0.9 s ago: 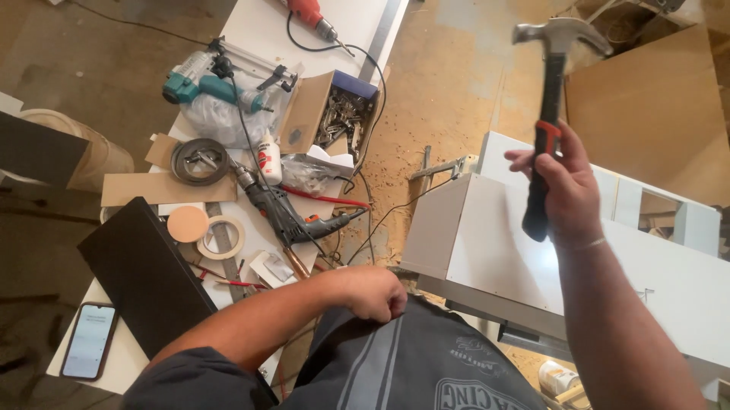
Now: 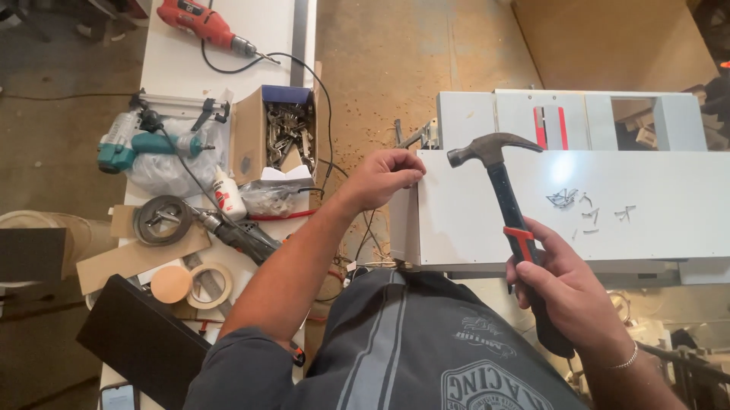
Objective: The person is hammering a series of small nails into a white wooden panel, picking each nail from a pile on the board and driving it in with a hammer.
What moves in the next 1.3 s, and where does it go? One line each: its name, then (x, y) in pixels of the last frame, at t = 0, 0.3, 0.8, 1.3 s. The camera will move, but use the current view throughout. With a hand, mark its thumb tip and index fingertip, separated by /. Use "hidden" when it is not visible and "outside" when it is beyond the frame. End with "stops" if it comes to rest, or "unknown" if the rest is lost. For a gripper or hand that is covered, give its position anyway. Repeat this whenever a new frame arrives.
claw hammer with black and red handle: (512, 219) (491, 221) (482, 219) (470, 222)
right hand: (521, 264)/(516, 220) (501, 272)/(498, 221) (495, 276)/(496, 217) (488, 282)/(487, 227)

